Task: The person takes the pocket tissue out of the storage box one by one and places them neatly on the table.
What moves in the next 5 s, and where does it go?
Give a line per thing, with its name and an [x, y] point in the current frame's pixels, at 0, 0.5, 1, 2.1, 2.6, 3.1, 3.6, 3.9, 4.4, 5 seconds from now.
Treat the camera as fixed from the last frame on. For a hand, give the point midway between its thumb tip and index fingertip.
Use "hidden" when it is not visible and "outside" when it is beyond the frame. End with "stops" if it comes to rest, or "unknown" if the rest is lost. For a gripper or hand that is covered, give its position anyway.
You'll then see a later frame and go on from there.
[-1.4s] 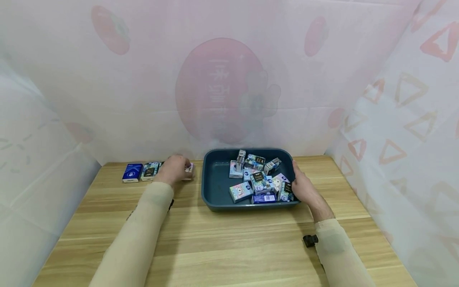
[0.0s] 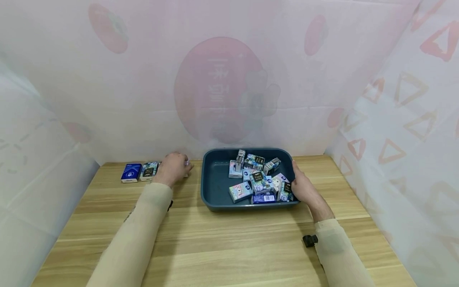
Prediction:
light blue cartoon tissue pack: [240, 191] [240, 191] [240, 191] [242, 190] [240, 188] [229, 180] [212, 173] [197, 170] [174, 168] [152, 169]
left hand: [184, 166] [202, 162] [219, 171] [237, 189] [234, 187] [223, 180] [205, 172] [192, 169] [170, 168] [147, 168]

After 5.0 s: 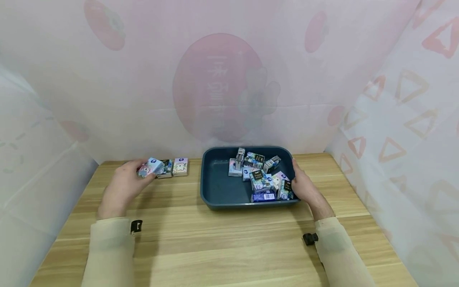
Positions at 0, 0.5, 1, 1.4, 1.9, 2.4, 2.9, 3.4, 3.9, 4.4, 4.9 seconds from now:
light blue cartoon tissue pack: [151, 168] [133, 171] [122, 181] [123, 186] stops
left hand: [146, 167] [129, 172] [115, 181] [115, 186] [117, 188] [118, 186] [133, 170] [167, 166] [194, 171] [219, 176] [245, 180]

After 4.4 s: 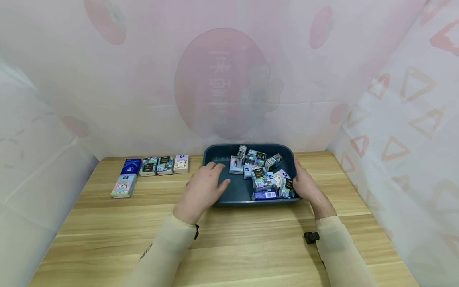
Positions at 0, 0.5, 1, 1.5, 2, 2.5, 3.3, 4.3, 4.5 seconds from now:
dark floral tissue pack: [260, 177] [260, 177] [262, 178] [259, 173] [254, 166] [236, 159] [202, 159] [163, 170] [155, 173]
left hand: [221, 174] [246, 178] [259, 178] [256, 175] [249, 167] [232, 160] [195, 157] [157, 171] [151, 172]

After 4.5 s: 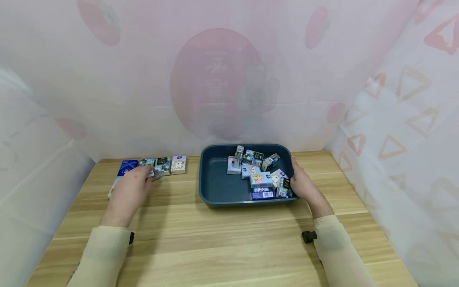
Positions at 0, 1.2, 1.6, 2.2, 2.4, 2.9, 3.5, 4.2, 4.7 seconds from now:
dark floral tissue pack: [152, 174] [145, 182] [143, 185] [144, 185] [142, 185] stops
left hand: [148, 174] [136, 185] [136, 190] [140, 186] [153, 182] [180, 177] [214, 179] [245, 189] [256, 194]

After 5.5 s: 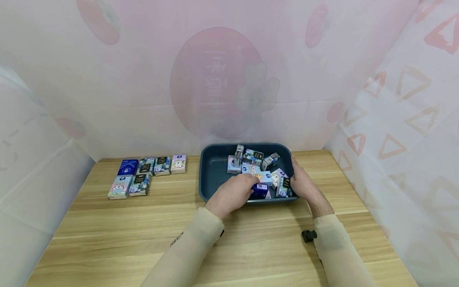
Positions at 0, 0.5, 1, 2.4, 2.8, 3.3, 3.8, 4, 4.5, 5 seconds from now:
dark blue tissue pack: [258, 190] [243, 182] [224, 172] [173, 169] [165, 173] [164, 180] [162, 182] stops
left hand: [250, 186] [236, 179] [217, 169] [170, 170] [163, 176] [161, 180] [161, 182] [160, 185] stops

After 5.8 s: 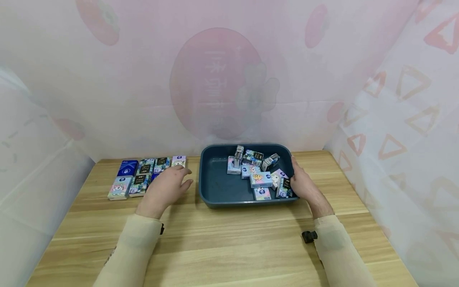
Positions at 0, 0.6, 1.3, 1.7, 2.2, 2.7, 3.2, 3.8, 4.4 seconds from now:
blue and pink cartoon tissue pack: [261, 179] [261, 179] [261, 179] [261, 179] [263, 179] [259, 178] [246, 172] [221, 163] [200, 162]
left hand: [186, 177] [210, 176] [236, 180] [249, 182] [257, 180] [253, 179] [239, 173] [215, 164] [194, 163]

